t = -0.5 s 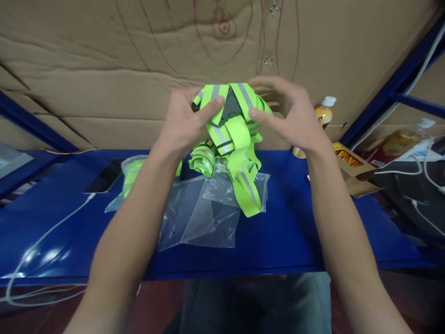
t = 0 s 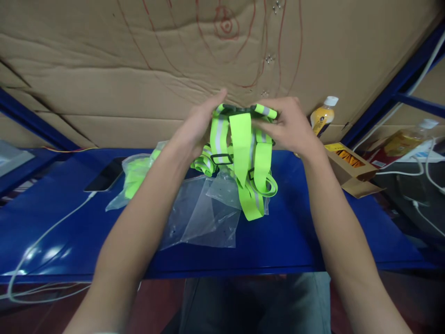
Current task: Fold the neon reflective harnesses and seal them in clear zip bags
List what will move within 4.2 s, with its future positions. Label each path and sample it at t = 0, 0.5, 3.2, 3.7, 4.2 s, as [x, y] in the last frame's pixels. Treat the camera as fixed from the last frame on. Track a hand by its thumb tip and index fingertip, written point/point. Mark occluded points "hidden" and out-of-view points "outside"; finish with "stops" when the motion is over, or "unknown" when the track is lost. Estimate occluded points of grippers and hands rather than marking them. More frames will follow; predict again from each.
neon reflective harness: [243, 148] [253, 148] hidden [241, 178] [239, 174]
left hand: [233, 91]/[232, 111] [242, 129]/[246, 94] unknown
right hand: [241, 126]/[248, 122] [263, 82]/[267, 107] unknown

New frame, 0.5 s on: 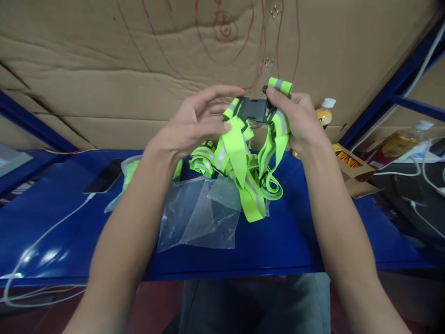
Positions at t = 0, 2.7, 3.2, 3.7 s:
neon reflective harness: [252, 148] hidden [240, 179] [239, 175]

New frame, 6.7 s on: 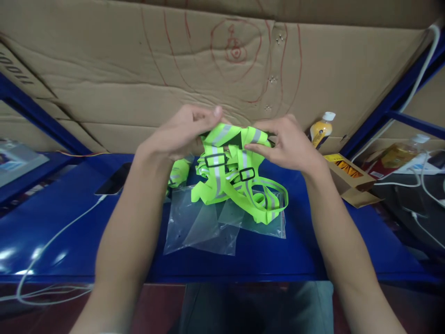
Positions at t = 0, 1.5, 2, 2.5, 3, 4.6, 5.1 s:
neon reflective harness: [238, 171] [244, 162] [248, 151] [247, 153] [253, 152] [245, 164] [234, 155]
left hand: [233, 112]/[227, 134] [237, 96]/[231, 126] [257, 131]/[242, 113] [259, 128]/[241, 115] [231, 68]/[244, 119] unknown
right hand: [239, 150]/[256, 150] [242, 157]/[236, 127] [242, 141]/[244, 104] [248, 145]/[251, 139] [256, 129]/[247, 116] [276, 91]/[261, 134] [271, 141]/[247, 170]

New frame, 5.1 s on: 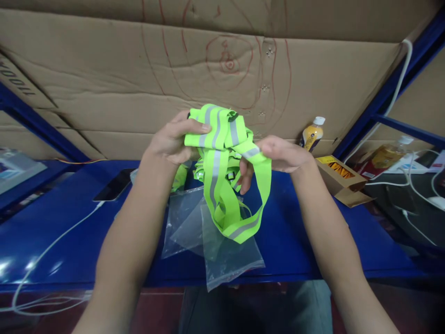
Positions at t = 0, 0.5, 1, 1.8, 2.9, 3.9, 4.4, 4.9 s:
neon reflective harness: [228, 160] [230, 160] [230, 158] [236, 150] [237, 155] [239, 153] [242, 169] [238, 189]
left hand: [214, 129]/[215, 127] [222, 140]/[219, 137] [220, 138]/[219, 130] [240, 137]/[230, 124] [237, 137]/[232, 131] [233, 126]/[235, 132] [245, 181]/[241, 158] [237, 181]/[239, 183]
right hand: [259, 146]/[241, 174] [255, 110]/[257, 109] [238, 144]/[234, 147] [271, 139]/[257, 122] [238, 154]/[227, 130] [242, 149]/[234, 129] [244, 186]/[246, 169] [257, 188]/[240, 184]

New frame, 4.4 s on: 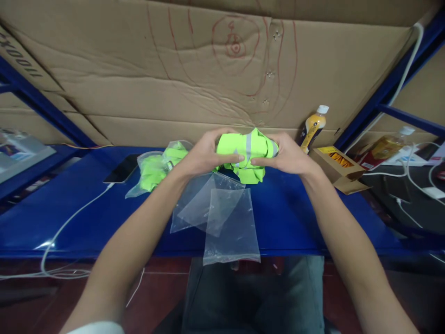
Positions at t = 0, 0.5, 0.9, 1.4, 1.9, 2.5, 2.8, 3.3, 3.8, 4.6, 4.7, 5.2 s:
neon reflective harness: [246, 152] [242, 171] [240, 166] [248, 168] [247, 174] [243, 171] [248, 169] [254, 166] [243, 170] [252, 169] [253, 168] [270, 154]
clear zip bag: [232, 225] [232, 225] [232, 225] [232, 225] [232, 225] [232, 225] [232, 225] [232, 225] [232, 225] [232, 225] [232, 225] [235, 244]
left hand: [249, 162]/[245, 142] [241, 162]/[243, 166] [243, 175]/[242, 154] [251, 179]/[255, 157] [253, 167]/[248, 163] [257, 171]/[247, 160] [252, 180]/[259, 175] [253, 162]/[256, 154] [244, 166]/[245, 157] [240, 165]/[250, 157] [239, 161]/[248, 150] [247, 257]/[259, 222]
right hand: [248, 168]/[249, 153] [259, 172]/[244, 167] [246, 183]/[239, 152] [247, 184]/[247, 160] [248, 174]/[247, 165] [256, 150]/[252, 165] [255, 149]/[243, 159] [256, 155]/[263, 156] [252, 152]/[244, 159] [239, 170]/[247, 156] [244, 164]/[252, 153] [271, 146]/[276, 142]

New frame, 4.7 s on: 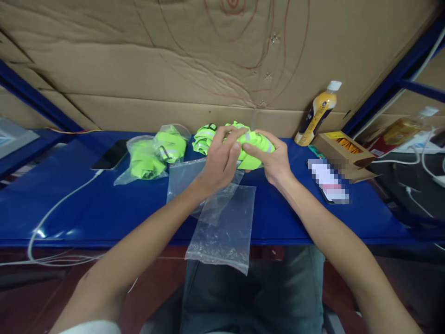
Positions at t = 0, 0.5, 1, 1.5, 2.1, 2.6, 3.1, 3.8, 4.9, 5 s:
neon reflective harness: [253, 150] [273, 137] [277, 134] [277, 134] [278, 134] [271, 137] [262, 142] [282, 138] [253, 154] [252, 154]
clear zip bag: [224, 227] [232, 233] [226, 160] [230, 172] [226, 171] [226, 170] [225, 168] [214, 129] [230, 161] [224, 167]
left hand: [236, 141]/[248, 131] [245, 245]/[258, 211] [239, 145]/[225, 146] [243, 189]/[241, 177] [234, 174]/[234, 174] [237, 175]/[232, 175] [236, 172]/[229, 171] [213, 125]/[204, 137] [241, 170]/[236, 154] [241, 177]/[237, 145]
right hand: [243, 145]/[253, 135] [274, 126]/[280, 124] [280, 123]/[284, 122] [281, 123]/[284, 122] [282, 123]/[285, 121] [274, 127]/[277, 123] [263, 134]/[267, 128] [296, 127]/[279, 115] [241, 151]/[252, 140] [241, 151]/[251, 140]

